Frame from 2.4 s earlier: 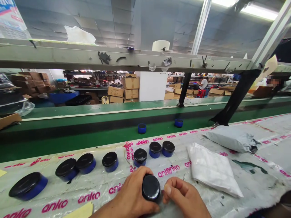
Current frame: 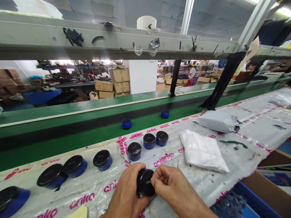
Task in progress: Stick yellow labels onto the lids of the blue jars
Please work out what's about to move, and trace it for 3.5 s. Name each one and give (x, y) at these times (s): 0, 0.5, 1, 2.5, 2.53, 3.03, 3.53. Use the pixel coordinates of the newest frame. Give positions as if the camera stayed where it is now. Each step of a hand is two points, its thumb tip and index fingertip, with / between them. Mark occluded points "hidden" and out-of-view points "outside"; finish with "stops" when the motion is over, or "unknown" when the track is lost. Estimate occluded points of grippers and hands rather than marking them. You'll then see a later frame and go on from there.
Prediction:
blue jar with black lid: (145, 183) (145, 183) (145, 183) (143, 180) (143, 180) (163, 157) (172, 150)
blue jar with black lid: (102, 160) (102, 160) (102, 160) (102, 160) (102, 160) (102, 160) (97, 164)
left hand: (147, 190)/(144, 169) (147, 191)/(144, 168) (147, 190)/(145, 168) (142, 190)/(143, 167) (142, 189)/(143, 166) (136, 172)/(138, 154) (101, 169)/(106, 155)
right hand: (156, 183)/(153, 186) (156, 183)/(153, 186) (155, 182)/(153, 185) (145, 183)/(149, 173) (146, 184)/(149, 172) (161, 161)/(163, 147) (144, 154)/(145, 141)

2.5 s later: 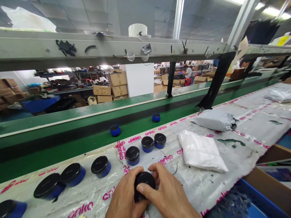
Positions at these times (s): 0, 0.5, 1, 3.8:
blue jar with black lid: (145, 185) (164, 159) (172, 151) (172, 151)
blue jar with black lid: (100, 167) (100, 167) (95, 171) (88, 182)
left hand: (142, 195)/(142, 171) (135, 178)/(136, 159) (100, 177)/(105, 161) outside
right hand: (146, 189)/(149, 176) (160, 164)/(162, 151) (142, 158)/(143, 145) unknown

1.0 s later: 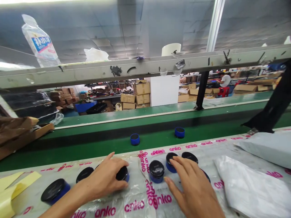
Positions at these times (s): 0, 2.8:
blue jar with black lid: (122, 174) (114, 182)
left hand: (125, 181)/(130, 167) outside

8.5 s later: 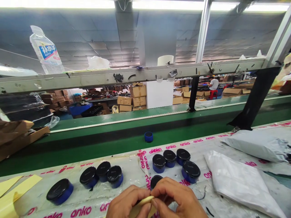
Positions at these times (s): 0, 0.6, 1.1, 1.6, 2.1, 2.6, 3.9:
blue jar with black lid: (156, 181) (156, 181) (156, 181) (159, 187) stops
yellow label sheet: (143, 207) (148, 204) (139, 202) (118, 206) stops
right hand: (156, 200)/(153, 203) (163, 196)/(161, 201) (167, 184)/(165, 189) (169, 182)/(172, 193) (166, 187)/(171, 197) (165, 188)/(166, 195) (164, 189)/(164, 192)

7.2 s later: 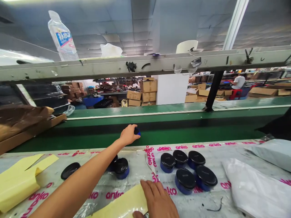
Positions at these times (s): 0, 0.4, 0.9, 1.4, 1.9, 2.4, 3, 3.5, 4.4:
blue jar with black lid: (137, 131) (150, 161) (146, 178) (150, 165) (150, 170) stops
yellow label sheet: (124, 205) (129, 209) (129, 209) (131, 214) (134, 213) (131, 212) outside outside outside
left hand: (139, 137)/(137, 127) (152, 164)/(152, 152) (150, 202)/(154, 161) (158, 173)/(151, 158) (141, 179)/(142, 167) (137, 196)/(139, 185) (144, 200)/(145, 189) (142, 204)/(149, 199) (140, 208)/(150, 197)
right hand: (140, 209)/(140, 181) (157, 181)/(163, 162) (161, 190)/(160, 165) (147, 213)/(145, 200) (147, 207)/(146, 188) (148, 201)/(145, 190) (148, 205)/(143, 203) (149, 204)/(143, 201) (150, 205)/(145, 207)

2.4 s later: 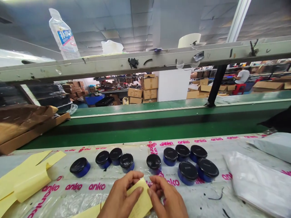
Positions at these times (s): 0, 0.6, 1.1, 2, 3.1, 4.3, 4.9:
yellow label sheet: (137, 200) (140, 205) (140, 206) (139, 209) (140, 210) (143, 204) (144, 197)
left hand: (142, 186)/(143, 177) (149, 189)/(149, 180) (147, 193)/(153, 189) (145, 197)/(154, 188) (143, 199)/(152, 197) (141, 194)/(151, 183) (148, 174)/(158, 154)
right hand: (152, 191)/(149, 181) (153, 194)/(147, 192) (153, 194)/(147, 191) (155, 194)/(150, 196) (154, 197)/(152, 202) (158, 194)/(156, 199) unknown

